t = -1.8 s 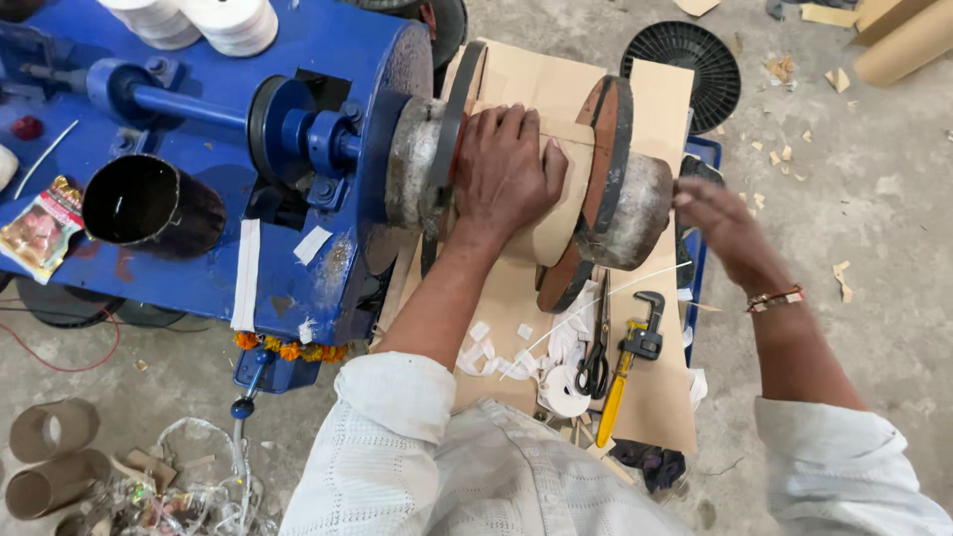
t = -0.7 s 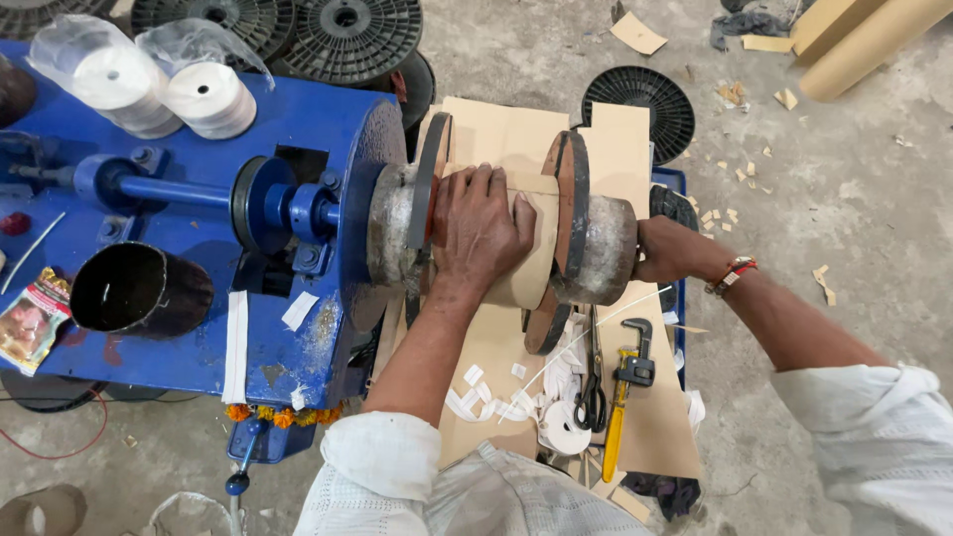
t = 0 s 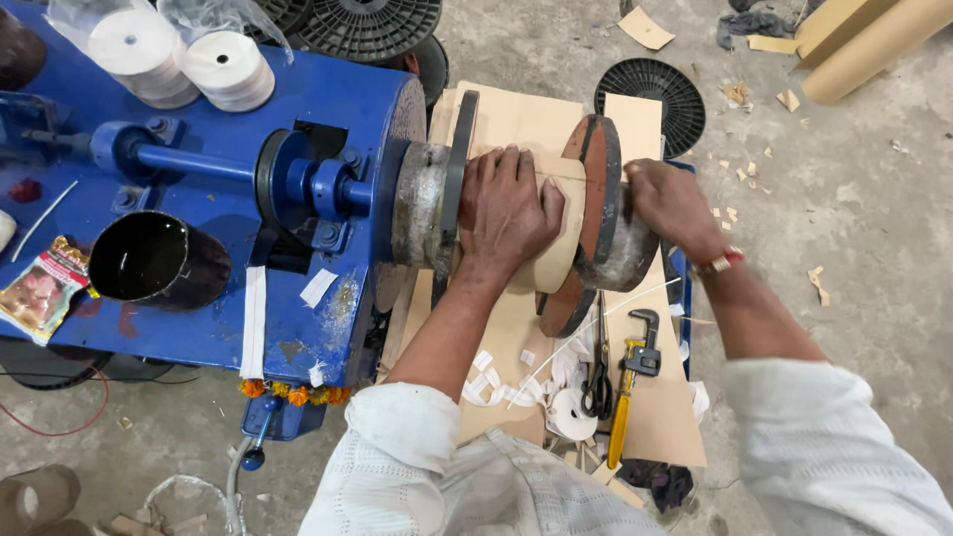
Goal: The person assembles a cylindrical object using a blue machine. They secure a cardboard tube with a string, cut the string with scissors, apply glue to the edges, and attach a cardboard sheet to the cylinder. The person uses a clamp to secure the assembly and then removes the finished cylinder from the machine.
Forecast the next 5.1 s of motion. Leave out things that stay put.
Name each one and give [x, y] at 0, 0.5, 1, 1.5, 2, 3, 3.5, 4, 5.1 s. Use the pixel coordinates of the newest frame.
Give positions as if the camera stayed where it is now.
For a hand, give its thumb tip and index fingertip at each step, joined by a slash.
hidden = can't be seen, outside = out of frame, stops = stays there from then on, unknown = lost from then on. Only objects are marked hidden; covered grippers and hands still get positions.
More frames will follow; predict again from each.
left hand: [549, 182]/[525, 154] [552, 179]/[526, 174] [550, 194]/[525, 157] [554, 187]/[526, 163] [558, 182]/[532, 158] [549, 198]/[525, 160] [529, 210]/[513, 174] [532, 254]/[510, 205] [418, 137]/[417, 144]
right hand: [631, 166]/[626, 169] [626, 217]/[628, 186] [616, 177]/[615, 174] [604, 179]/[623, 176] [615, 179]/[616, 176] [627, 349]/[653, 324] [594, 341]/[616, 309] [429, 132]/[444, 122] [470, 166]/[468, 154]

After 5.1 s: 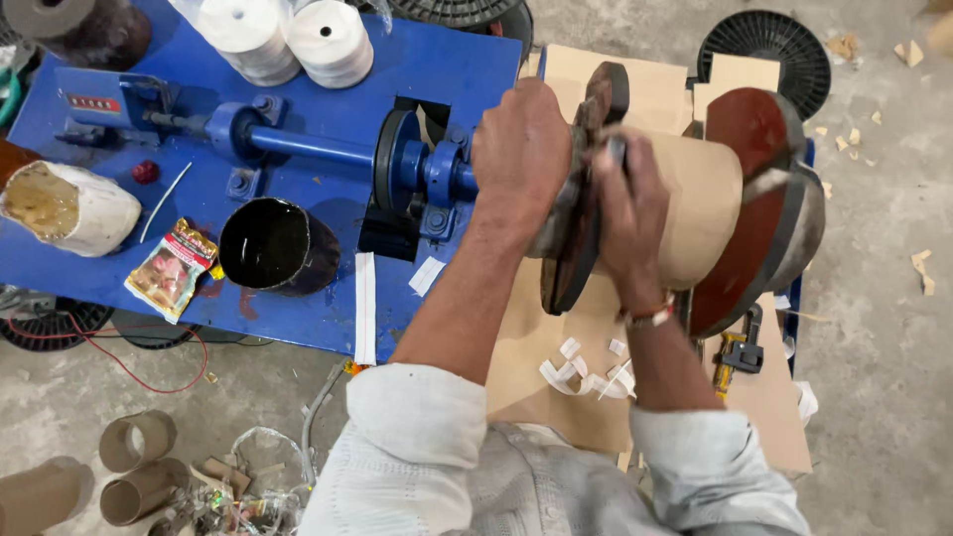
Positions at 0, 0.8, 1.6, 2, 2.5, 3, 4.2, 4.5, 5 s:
cardboard-wrapped winding drum with red flanges: [667, 205] [610, 194] [601, 197] [605, 200] [606, 196] [583, 190] [657, 217] stops
long tan cardboard strip: [756, 320] [756, 320] [806, 269] [888, 299] outside outside outside outside outside
left hand: [535, 113]/[530, 120] [486, 120]/[463, 109] [492, 111]/[461, 106] [501, 109]/[468, 108] [496, 111]/[466, 101] [474, 105]/[442, 101] [928, 391]/[891, 294] outside outside
right hand: [604, 147]/[598, 133] [735, 418]/[773, 420] [800, 406]/[796, 422] [928, 416]/[925, 424] outside outside outside outside [810, 420]/[813, 410]

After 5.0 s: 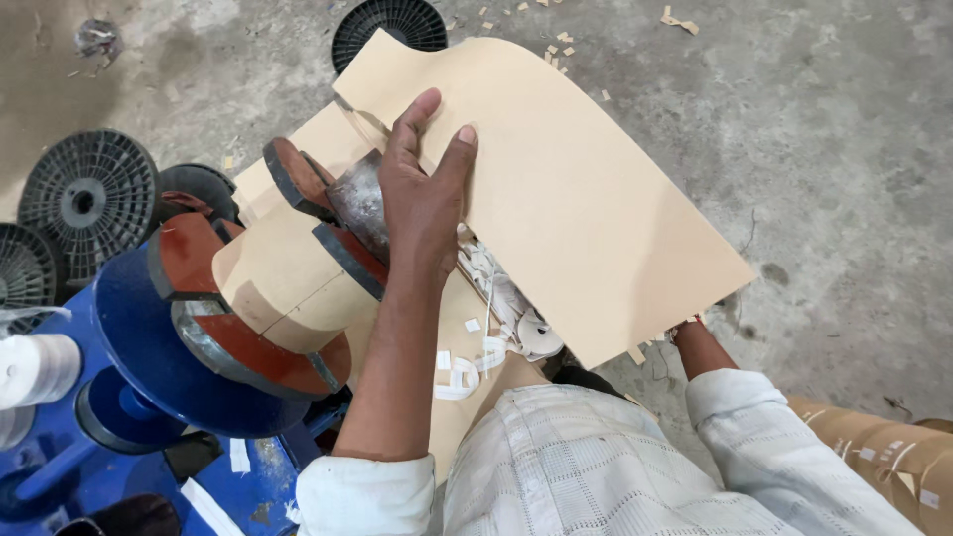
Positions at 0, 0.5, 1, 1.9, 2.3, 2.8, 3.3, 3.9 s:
long tan cardboard strip: [529, 156] [479, 134] [484, 156] [560, 277] [556, 284] [578, 257] [543, 232] [547, 227]
long tan cardboard strip: [541, 243] [585, 245] [576, 66] hidden hidden hidden hidden hidden
left hand: [470, 129]/[439, 94] [355, 111]/[335, 93] [386, 142]/[341, 109] [572, 366]/[563, 348] [576, 387]/[561, 372] [605, 349]/[569, 326] [565, 265]/[566, 259] [564, 256]/[573, 249]
right hand: [613, 245]/[615, 233] [606, 212]/[610, 207] [687, 171]/[692, 163] [690, 392]/[683, 373] [683, 401]/[662, 391] [663, 371]/[652, 320] [631, 265]/[605, 251] [565, 249]/[527, 248]

